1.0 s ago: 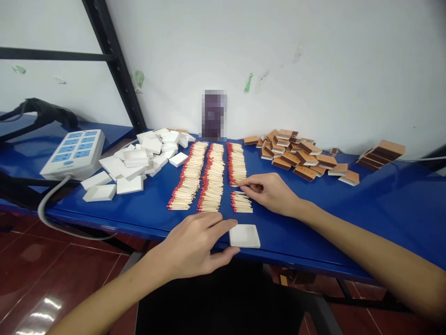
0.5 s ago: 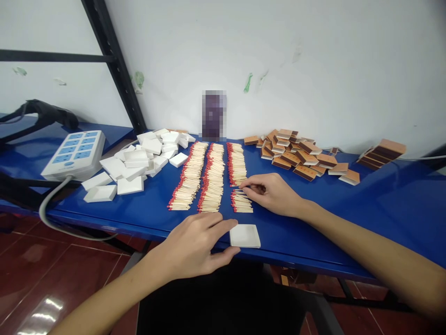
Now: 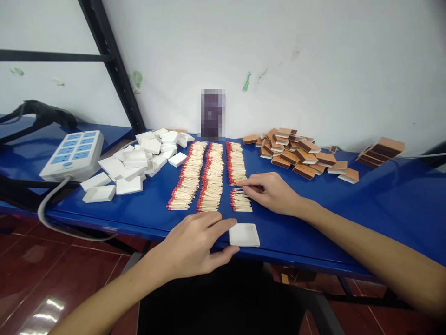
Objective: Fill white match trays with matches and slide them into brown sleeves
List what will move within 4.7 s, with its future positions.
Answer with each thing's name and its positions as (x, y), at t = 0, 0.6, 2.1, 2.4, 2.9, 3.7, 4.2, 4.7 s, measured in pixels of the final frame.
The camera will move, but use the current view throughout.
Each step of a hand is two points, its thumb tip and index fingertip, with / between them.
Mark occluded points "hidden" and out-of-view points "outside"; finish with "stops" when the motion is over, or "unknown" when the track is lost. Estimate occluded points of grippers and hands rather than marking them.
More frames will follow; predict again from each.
right hand: (244, 188)/(235, 188) (244, 189)/(241, 195) (240, 209)/(236, 188) (239, 208)/(235, 191) (239, 208)/(236, 201) (243, 207)/(237, 207) stops

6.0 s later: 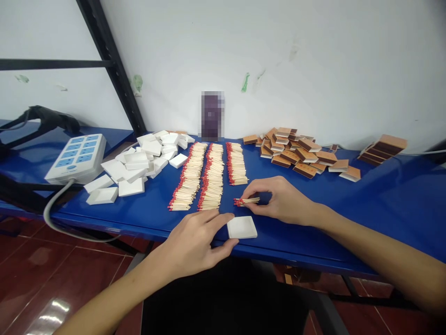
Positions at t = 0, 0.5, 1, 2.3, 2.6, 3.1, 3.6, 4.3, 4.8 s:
bunch of red-tipped matches: (247, 201) (244, 223) (240, 228) stops
small bunch of red-tipped matches: hidden (241, 201) (241, 201) (241, 201) (241, 201) (244, 201) (247, 202) (253, 200) (253, 196)
left hand: (233, 238)/(235, 218) (236, 241)/(235, 223) (235, 239)/(234, 223) (231, 236)/(239, 225) (234, 239)/(234, 231) (234, 235)/(238, 224) (230, 236)/(240, 224) (230, 236)/(238, 219) (229, 235)/(237, 214)
right hand: (246, 204)/(243, 205) (242, 230)/(239, 232) (243, 232)/(239, 233) (246, 231)/(244, 232) (253, 209)/(240, 191) (245, 206)/(240, 203) (245, 204)/(244, 205) (250, 203)/(256, 204) (252, 198)/(258, 201)

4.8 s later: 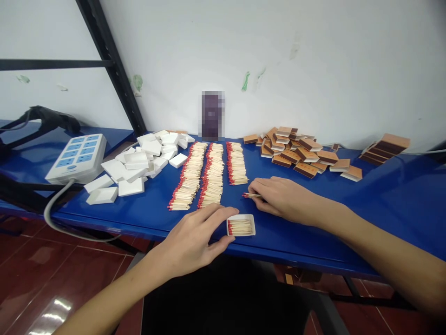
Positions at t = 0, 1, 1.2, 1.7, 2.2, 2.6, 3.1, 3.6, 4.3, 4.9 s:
small bunch of red-tipped matches: (253, 195) (238, 223) (239, 221) (241, 222) hidden hidden hidden hidden hidden hidden
left hand: (229, 235)/(237, 214) (231, 237)/(229, 218) (231, 235)/(227, 226) (233, 236)/(234, 227) (231, 235)/(236, 222) (227, 233)/(246, 231) (233, 238)/(238, 227) (234, 239)/(234, 228) (234, 239)/(234, 228) (234, 239)/(236, 225)
right hand: (252, 198)/(258, 201) (241, 228)/(235, 228) (243, 228)/(235, 226) (246, 222)/(243, 228) (244, 216)/(237, 216) (239, 217)/(236, 217) (241, 214)/(236, 212) (244, 186)/(242, 187) (245, 191)/(243, 193) (244, 185)/(241, 185)

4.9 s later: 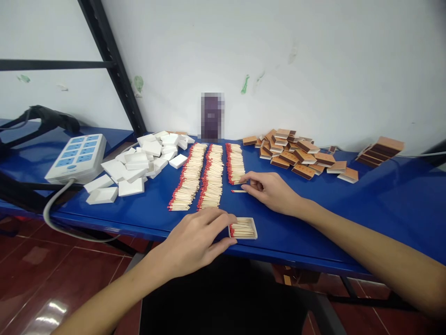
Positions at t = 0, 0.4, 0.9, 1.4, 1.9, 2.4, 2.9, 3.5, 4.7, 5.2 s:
right hand: (243, 186)/(240, 186) (243, 186)/(241, 188) (243, 188)/(243, 191) (241, 189)/(242, 193) (241, 192)/(242, 197) (243, 185)/(240, 188) (242, 186)/(241, 189) (240, 186)/(239, 190) (244, 184)/(236, 188) (245, 184)/(236, 185)

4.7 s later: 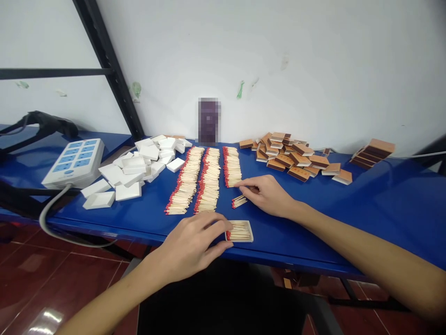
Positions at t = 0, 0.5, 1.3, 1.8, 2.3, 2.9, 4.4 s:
right hand: (240, 187)/(233, 191) (241, 187)/(233, 188) (240, 188)/(234, 190) (243, 194)/(239, 198) (242, 197)/(240, 203) (238, 187)/(239, 190) (239, 187)/(236, 190)

